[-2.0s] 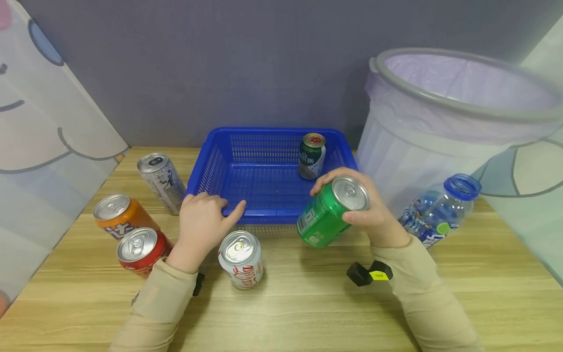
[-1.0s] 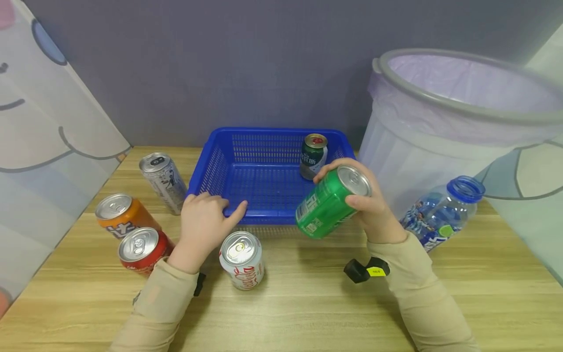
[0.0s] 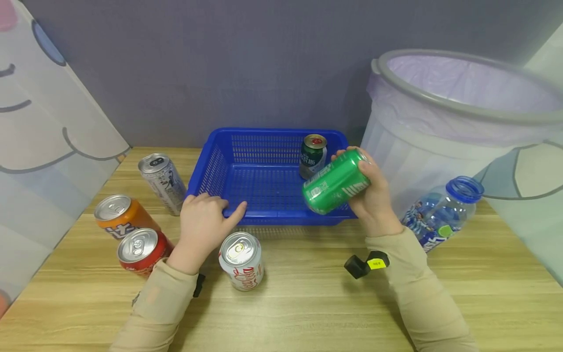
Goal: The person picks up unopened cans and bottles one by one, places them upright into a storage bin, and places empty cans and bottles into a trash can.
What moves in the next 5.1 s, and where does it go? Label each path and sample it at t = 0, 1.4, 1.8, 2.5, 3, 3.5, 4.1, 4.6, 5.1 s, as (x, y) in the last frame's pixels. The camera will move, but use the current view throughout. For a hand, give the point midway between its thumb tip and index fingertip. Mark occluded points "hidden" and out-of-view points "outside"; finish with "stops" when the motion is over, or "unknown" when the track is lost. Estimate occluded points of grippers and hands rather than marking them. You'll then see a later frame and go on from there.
green Sprite can: (336, 182) (329, 180) (328, 181) (317, 188) stops
right hand: (352, 155) (333, 161) (323, 168) (308, 186) (314, 186) (314, 185) (313, 180) (315, 172) (319, 169)

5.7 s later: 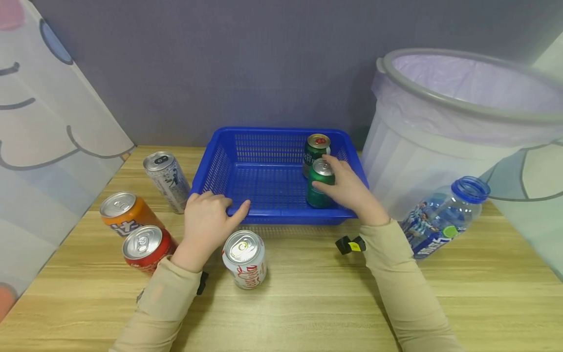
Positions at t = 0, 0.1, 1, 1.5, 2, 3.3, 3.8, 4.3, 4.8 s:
right hand: (320, 168) (321, 167) (313, 176) (310, 193) (308, 201) (279, 241) (267, 252) (259, 256) (251, 256)

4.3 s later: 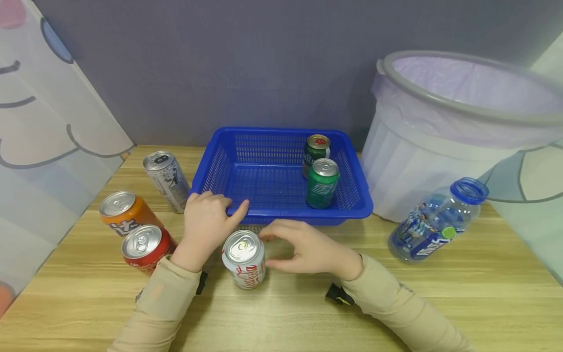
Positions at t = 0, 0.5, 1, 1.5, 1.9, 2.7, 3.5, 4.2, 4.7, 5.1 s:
silver Coca-Cola can: (245, 259) (245, 259) (245, 259) (244, 259) (243, 258) (242, 259) (247, 257) (257, 249) (263, 244) (265, 242)
right hand: (259, 256) (251, 256) (242, 259) (235, 260) (231, 262) (231, 261) (235, 260) (245, 250) (251, 244) (253, 242)

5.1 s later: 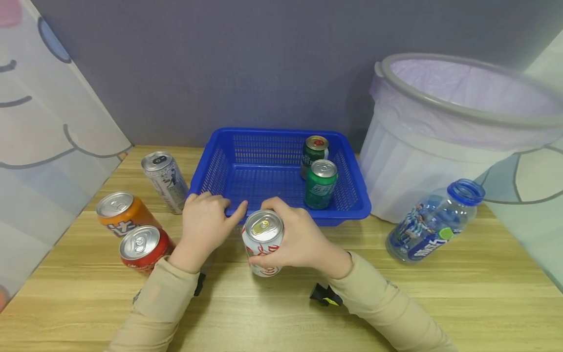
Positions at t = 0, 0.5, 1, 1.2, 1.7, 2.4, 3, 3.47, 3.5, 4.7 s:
silver Coca-Cola can: (264, 242) (270, 237) (275, 233) (278, 232) (282, 227) (282, 218) (282, 209) (281, 198) (279, 196) hidden
right hand: (252, 243) (259, 236) (265, 232) (267, 230) (271, 224) (272, 213) (272, 204) (269, 190) (269, 189) unknown

